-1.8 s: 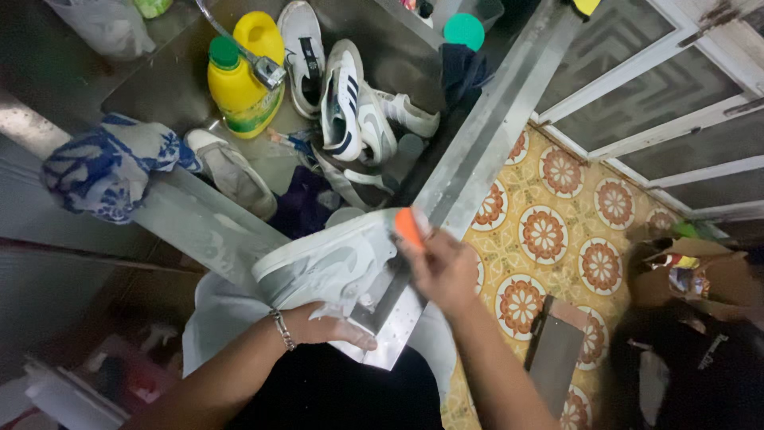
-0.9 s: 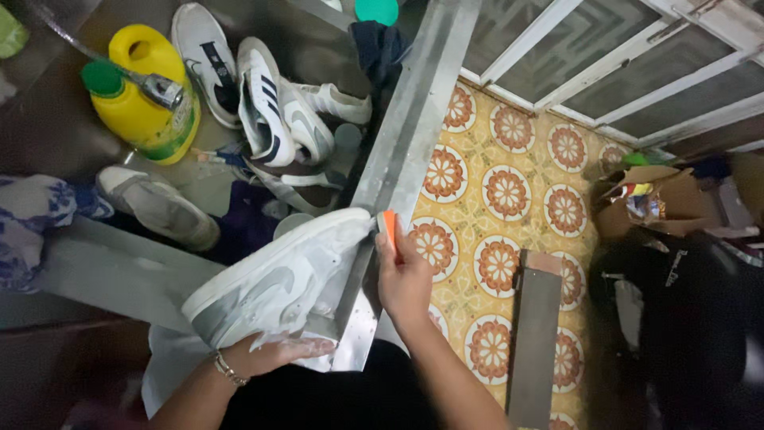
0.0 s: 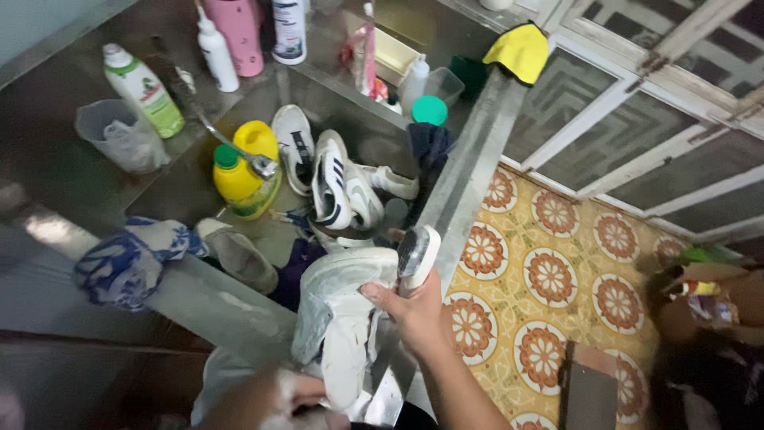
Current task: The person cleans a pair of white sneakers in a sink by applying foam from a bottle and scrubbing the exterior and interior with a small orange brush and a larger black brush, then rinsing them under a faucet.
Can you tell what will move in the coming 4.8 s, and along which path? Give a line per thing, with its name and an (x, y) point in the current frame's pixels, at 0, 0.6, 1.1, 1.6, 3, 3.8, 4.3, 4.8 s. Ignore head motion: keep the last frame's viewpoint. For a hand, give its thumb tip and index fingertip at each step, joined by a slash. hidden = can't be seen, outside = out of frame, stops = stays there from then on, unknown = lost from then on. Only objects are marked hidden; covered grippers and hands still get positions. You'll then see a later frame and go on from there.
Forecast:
white sneaker with grey swoosh: (340, 317) (329, 312) (328, 333) (332, 320) (335, 313) (335, 320) (337, 337) (335, 343)
small orange scrub brush: (417, 259) (377, 257) (330, 286) (355, 267) (375, 247) (362, 269) (347, 295) (339, 304)
left hand: (338, 407)/(332, 332) (349, 280)/(347, 234) (340, 279)/(344, 239) (349, 279)/(340, 237) (350, 288)/(343, 235) (365, 291)/(345, 240) stops
right hand: (361, 290)/(376, 252) (395, 251)/(391, 242) (360, 251)/(361, 243) (374, 235)/(383, 238) (390, 227)/(387, 228) (381, 248)/(381, 245) (377, 264)/(378, 256) (377, 261)/(376, 255)

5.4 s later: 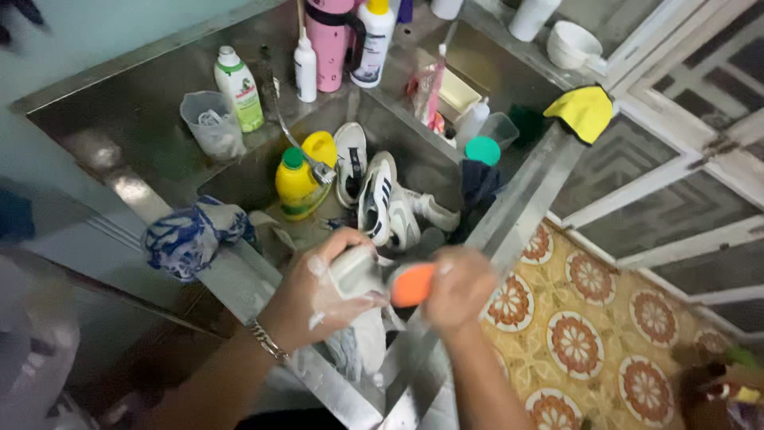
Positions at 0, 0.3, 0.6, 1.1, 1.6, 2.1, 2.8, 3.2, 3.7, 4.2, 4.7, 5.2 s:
white sneaker with grey swoosh: (358, 313) (329, 303) (288, 303) (332, 319) (278, 293) (250, 303) (360, 319) (364, 347) (371, 345) (381, 328) (388, 330) (378, 326)
small orange scrub brush: (412, 284) (409, 237) (408, 293) (411, 315) (378, 273) (382, 290) (388, 322) (381, 334) (401, 318) (374, 352) (356, 374) (388, 339)
left hand: (377, 303)/(372, 255) (352, 302)/(334, 250) (257, 277)/(244, 254) (312, 324)/(324, 303) (313, 376)/(311, 355) (295, 386)/(278, 341) (365, 384)/(359, 318) (376, 375)/(379, 339) (370, 383)/(378, 350) (372, 383)/(369, 354) (380, 379)/(380, 353) (382, 378)/(386, 352)
right hand: (438, 254)/(436, 268) (429, 226)/(436, 248) (402, 300)/(400, 319) (387, 337)/(391, 333) (386, 296)/(393, 270) (379, 318)/(381, 313) (388, 346)/(395, 299) (387, 356)/(385, 333) (399, 337)/(396, 312) (391, 363)/(382, 347) (385, 374)/(374, 352) (391, 367)/(388, 347)

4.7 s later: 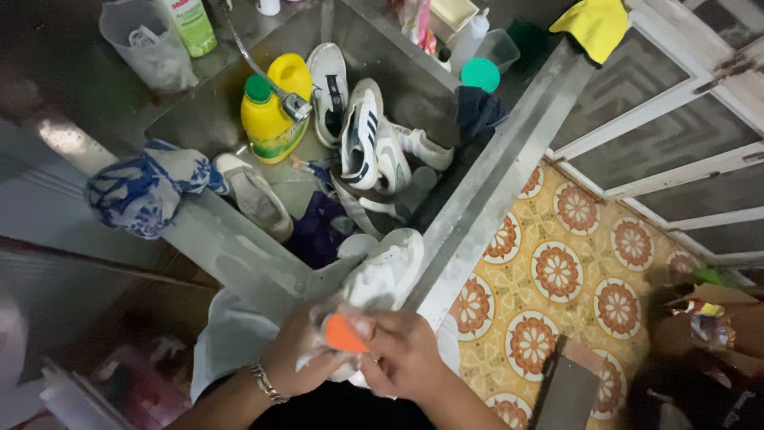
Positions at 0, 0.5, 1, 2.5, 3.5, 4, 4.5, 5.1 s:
white sneaker with grey swoosh: (376, 287) (364, 283) (365, 294) (372, 275) (376, 263) (383, 259) (372, 266) (376, 269)
small orange scrub brush: (343, 333) (376, 294) (396, 266) (377, 300) (427, 316) (434, 313) (420, 321) (426, 314)
left hand: (369, 338)/(368, 311) (371, 338)/(374, 310) (371, 332)/(362, 308) (369, 335)/(369, 307) (380, 349)/(396, 307) (372, 348)/(405, 298) (380, 332)/(392, 289) (374, 338)/(386, 289)
right hand: (374, 331)/(361, 310) (379, 321)/(376, 302) (392, 288)/(386, 264) (380, 321)/(377, 303) (430, 334)/(435, 313) (428, 326)/(427, 301) (417, 327)/(424, 305) (421, 327)/(416, 314)

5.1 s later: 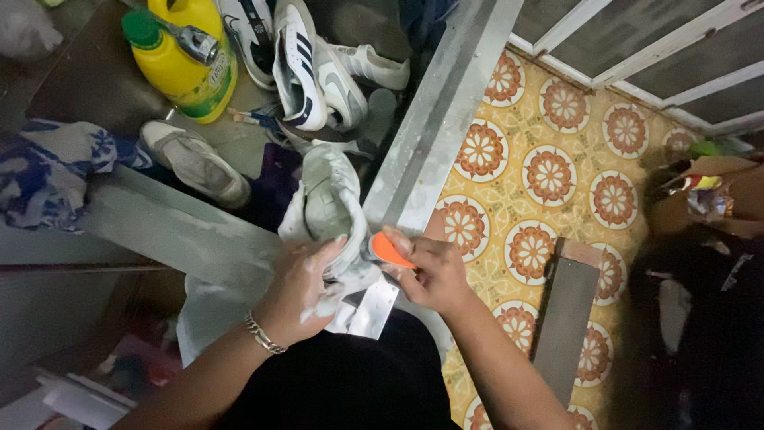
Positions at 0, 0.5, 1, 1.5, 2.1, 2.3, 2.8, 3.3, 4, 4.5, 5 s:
white sneaker with grey swoosh: (327, 217) (303, 227) (213, 218) (239, 222) (315, 233) (307, 226) (304, 215) (310, 222) (309, 221) (305, 214) (318, 226)
small orange scrub brush: (389, 251) (355, 227) (340, 218) (323, 210) (377, 238) (362, 257) (335, 293) (362, 259) (366, 264) (338, 299) (369, 258)
left hand: (341, 288)/(342, 235) (311, 281)/(302, 235) (249, 303)/(240, 254) (292, 291)/(264, 242) (350, 287)/(325, 233) (348, 287)/(328, 240) (339, 287)/(326, 231) (347, 292)/(330, 234) (349, 291)/(333, 238) (347, 288)/(330, 235) (346, 274)/(341, 218)
right hand: (387, 266)/(379, 253) (363, 239)/(350, 210) (318, 200)/(323, 196) (325, 230)/(314, 185) (382, 223)/(391, 220) (373, 227)/(387, 234) (363, 247)/(371, 251) (377, 239)/(379, 235) (376, 233)/(384, 231) (366, 257)/(370, 255) (390, 239)/(392, 241)

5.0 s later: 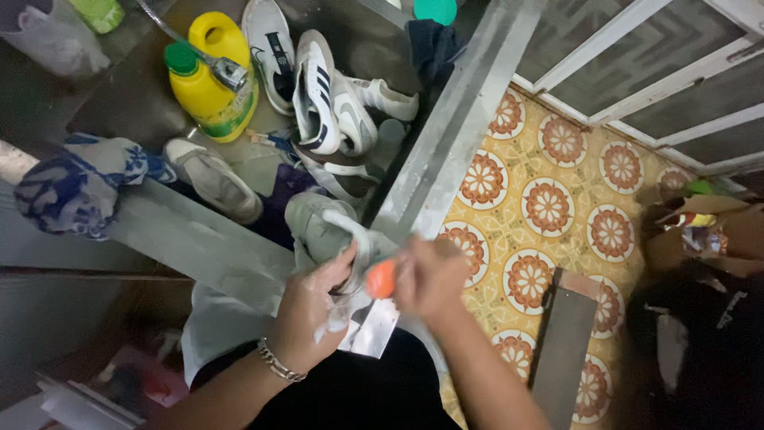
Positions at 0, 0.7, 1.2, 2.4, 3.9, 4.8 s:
white sneaker with grey swoosh: (334, 245) (339, 242) (323, 233) (321, 241) (327, 223) (281, 225)
small orange scrub brush: (381, 278) (396, 272) (378, 292) (413, 258) (383, 219) (383, 165)
left hand: (358, 292)/(356, 238) (356, 293)/(353, 233) (358, 286)/(332, 227) (352, 283)/(343, 241) (330, 251)/(290, 233) (275, 264)/(251, 240)
right hand: (402, 261)/(403, 263) (418, 248)/(422, 251) (416, 255)/(414, 262) (434, 238)/(435, 246) (410, 203)/(408, 210) (400, 153)/(412, 163)

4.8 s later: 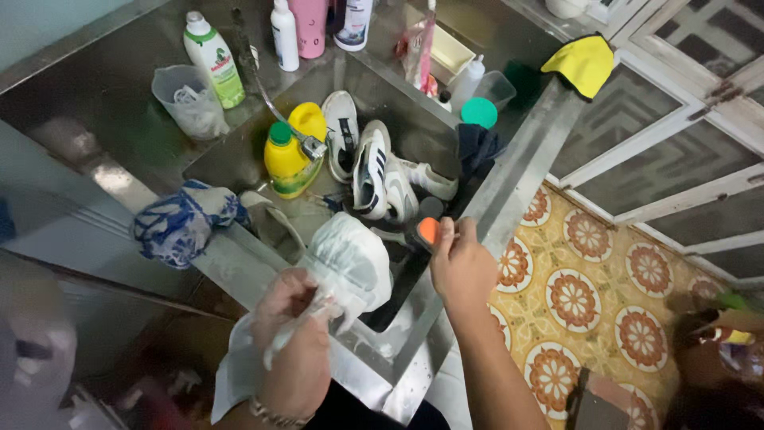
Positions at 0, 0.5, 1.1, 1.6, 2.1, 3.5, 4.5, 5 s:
white sneaker with grey swoosh: (344, 269) (296, 271) (272, 292) (320, 301) (329, 309) (323, 299) stops
small orange scrub brush: (427, 233) (412, 249) (391, 273) (411, 303) (412, 298) (394, 301) (393, 296) (387, 304)
left hand: (332, 301)/(318, 277) (321, 330)/(356, 278) (336, 324)/(340, 304) (378, 323)/(382, 297) (372, 329)/(386, 307) (372, 322)/(384, 298) (379, 323)/(384, 306) (375, 325)/(389, 298)
right hand: (444, 225)/(453, 235) (372, 286)/(367, 273) (392, 289)/(399, 246) (407, 316)/(423, 285) (409, 315)/(414, 302) (397, 320)/(400, 303) (389, 313)/(398, 284) (387, 319)/(387, 304)

